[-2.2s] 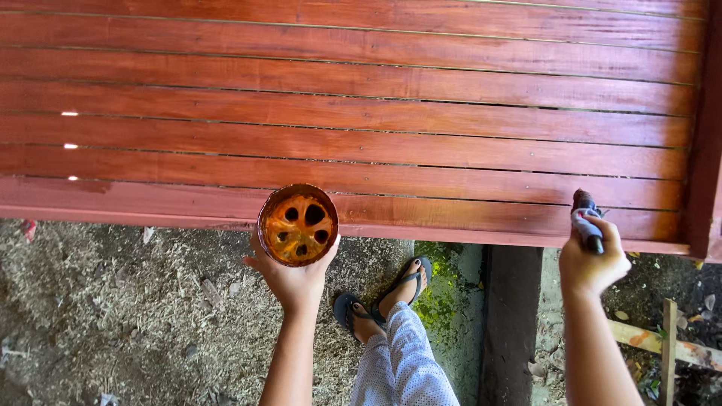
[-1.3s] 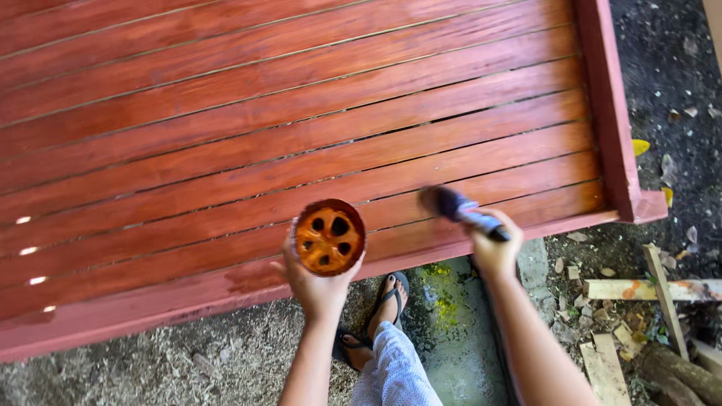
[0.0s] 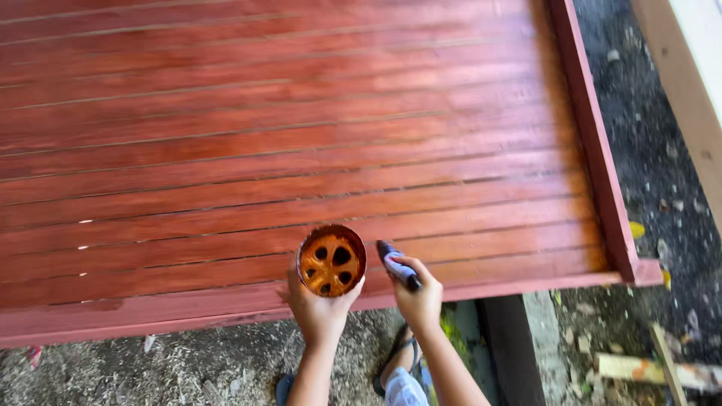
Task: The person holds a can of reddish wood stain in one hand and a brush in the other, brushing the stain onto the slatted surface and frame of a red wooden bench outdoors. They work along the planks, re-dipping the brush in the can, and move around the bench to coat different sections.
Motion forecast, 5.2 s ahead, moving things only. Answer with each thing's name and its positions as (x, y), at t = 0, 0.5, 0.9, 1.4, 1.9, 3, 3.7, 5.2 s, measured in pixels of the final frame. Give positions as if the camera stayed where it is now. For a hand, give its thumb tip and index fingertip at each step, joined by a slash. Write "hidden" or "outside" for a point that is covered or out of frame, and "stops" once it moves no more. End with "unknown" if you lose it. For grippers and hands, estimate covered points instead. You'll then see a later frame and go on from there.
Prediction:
cut plastic stain container: (332, 262) (183, 328) (29, 385) outside outside outside outside (213, 370)
cloth-wrapped paintbrush: (397, 265) (261, 292) (176, 298) outside outside outside hidden (300, 264)
left hand: (360, 277)/(309, 255) (223, 345)/(147, 323) outside outside outside outside outside (244, 352)/(180, 385)
right hand: (388, 273)/(393, 260) (261, 299)/(269, 276) (171, 305)/(183, 277) outside outside outside unknown

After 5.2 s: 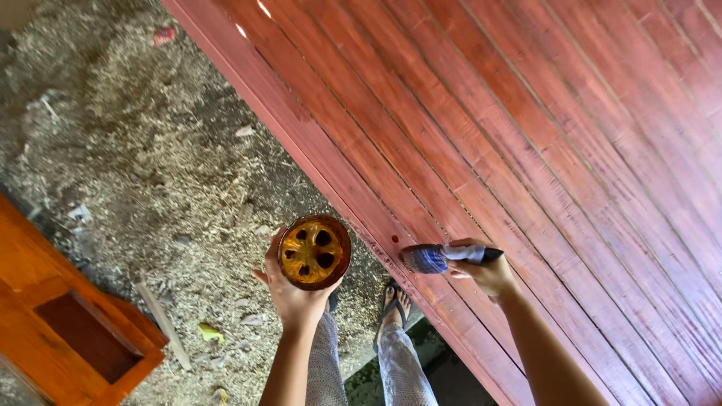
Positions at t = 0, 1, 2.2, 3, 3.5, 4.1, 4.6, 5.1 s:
cut plastic stain container: (314, 253) (335, 252) (334, 248) (319, 254) (305, 244) (294, 220) (286, 191) (287, 199)
cloth-wrapped paintbrush: (447, 257) (447, 280) (428, 258) (449, 305) (308, 133) (377, 204) (361, 170) (332, 132)
left hand: (345, 267)/(284, 235) (368, 264)/(311, 240) (367, 263)/(309, 242) (356, 266)/(298, 249) (343, 254)/(282, 241) (329, 228)/(270, 218) (322, 203)/(264, 185) (321, 208)/(260, 193)
right hand: (444, 256)/(442, 239) (454, 283)/(439, 274) (445, 284)/(432, 279) (472, 333)/(459, 327) (305, 158)/(294, 150) (393, 229)/(385, 228) (368, 195)/(357, 190) (340, 157)/(335, 150)

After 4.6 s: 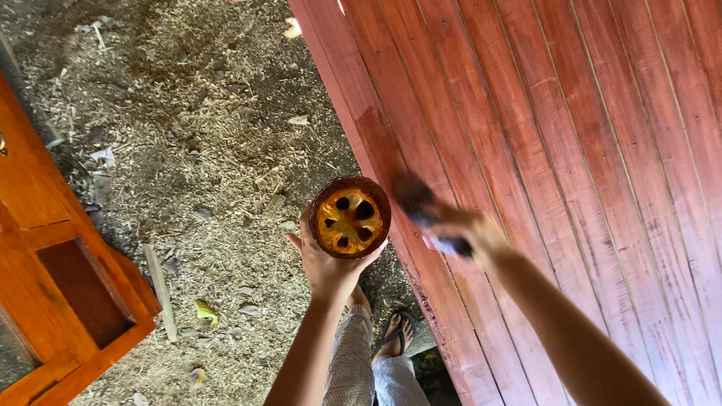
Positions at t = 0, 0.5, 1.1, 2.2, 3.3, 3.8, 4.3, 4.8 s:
cut plastic stain container: (350, 218) (348, 225) (353, 235) (326, 212) (334, 159) (351, 150) (297, 136) (290, 125)
cloth-wrapped paintbrush: (429, 213) (411, 166) (470, 234) (406, 182) (451, 152) (375, 153) (374, 114) (356, 61)
left hand: (386, 242)/(327, 204) (382, 246)/(320, 211) (388, 258)/(331, 223) (362, 234)/(295, 197) (362, 180)/(291, 131) (374, 161)/(325, 117) (327, 156)/(252, 121) (324, 142)/(243, 115)
right hand: (428, 240)/(420, 234) (410, 194)/(408, 186) (469, 241)/(472, 231) (413, 184)/(403, 170) (448, 166)/(450, 150) (371, 159)/(363, 137) (381, 135)/(374, 132) (358, 85)/(361, 77)

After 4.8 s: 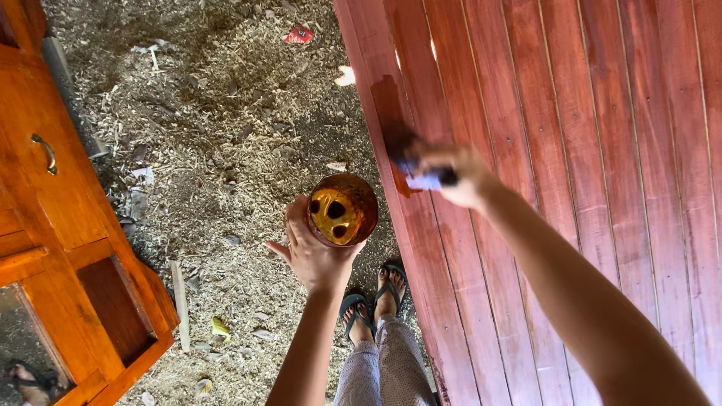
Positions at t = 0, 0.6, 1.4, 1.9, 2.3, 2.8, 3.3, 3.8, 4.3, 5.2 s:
cut plastic stain container: (342, 210) (349, 211) (367, 217) (379, 314) (395, 353) (380, 294) (349, 199) (326, 73) (305, 69) (319, 81)
cloth-wrapped paintbrush: (416, 160) (446, 232) (455, 315) (472, 398) outside (435, 231) (402, 65) outside (401, 90) outside
left hand: (371, 228)/(299, 197) (378, 230)/(305, 199) (395, 238)/(326, 199) (401, 337)/(349, 293) (414, 378)/(365, 329) (404, 315)/(344, 272) (380, 216)/(308, 185) (359, 101)/(281, 51) (341, 93)/(267, 51) (354, 108)/(277, 58)
right hand: (413, 182)/(418, 177) (447, 239)/(446, 232) (454, 334)/(457, 332) outside outside (437, 235)/(432, 222) (395, 72)/(395, 51) outside (404, 114)/(405, 110) outside

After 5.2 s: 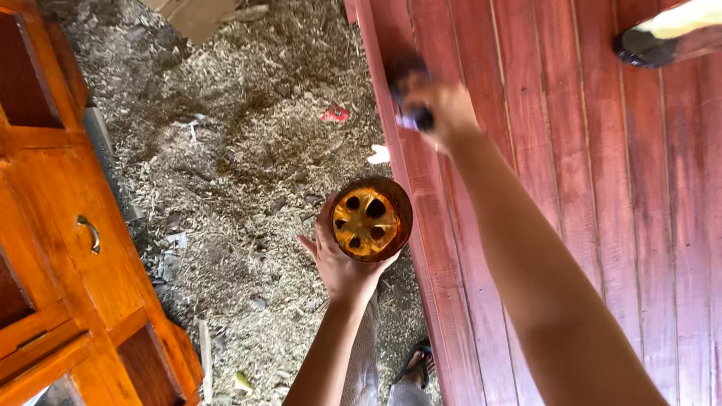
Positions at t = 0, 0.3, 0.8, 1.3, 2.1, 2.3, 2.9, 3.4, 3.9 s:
cut plastic stain container: (370, 219) (382, 241) (382, 241) (393, 239) (434, 278) (431, 267) (365, 157) (343, 140) (340, 109)
cloth-wrapped paintbrush: (411, 94) (465, 256) (446, 180) (462, 268) (492, 317) (454, 287) (487, 148) outside (465, 194)
left hand: (402, 243)/(332, 200) (414, 260)/(347, 223) (417, 262)/(351, 225) (421, 261)/(354, 220) (459, 301)/(398, 251) (440, 280)/(403, 237) (387, 189)/(332, 135) (373, 166)/(304, 119) (371, 133)/(303, 91)
right hand: (398, 119)/(401, 114) (468, 279)/(464, 279) (442, 201)/(437, 197) (466, 291)/(460, 290) (477, 325)/(486, 314) (443, 294)/(439, 271) (486, 153)/(507, 145) outside (460, 195)/(470, 180)

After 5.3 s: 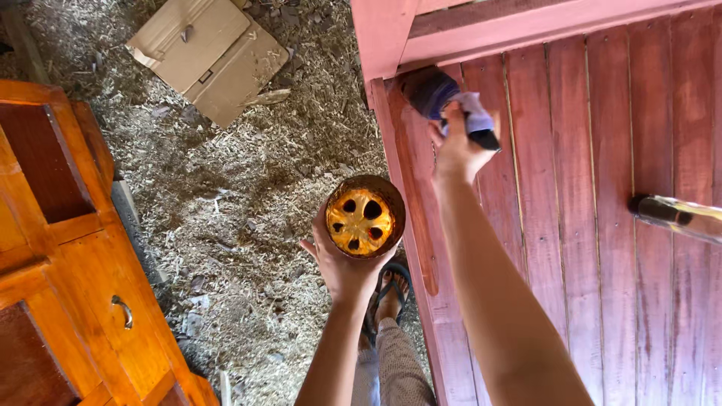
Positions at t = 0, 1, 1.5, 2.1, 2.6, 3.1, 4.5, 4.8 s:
cut plastic stain container: (364, 215) (372, 198) (354, 206) (367, 206) (370, 192) (361, 188) (391, 264) (397, 266)
cloth-wrapped paintbrush: (449, 105) (443, 131) (447, 105) (422, 114) (450, 244) (450, 119) (459, 357) (467, 359)
left hand: (396, 238)/(329, 203) (402, 223)/(334, 180) (384, 234)/(315, 181) (394, 238)/(330, 180) (397, 222)/(332, 166) (390, 216)/(324, 168) (415, 290)/(358, 242) (420, 293)/(364, 242)
right hand: (456, 108)/(469, 106) (447, 137)/(458, 128) (441, 129)/(458, 106) (437, 135)/(422, 124) (460, 261)/(460, 263) (440, 138)/(441, 133) (465, 382)/(464, 381) (474, 361)/(463, 361)

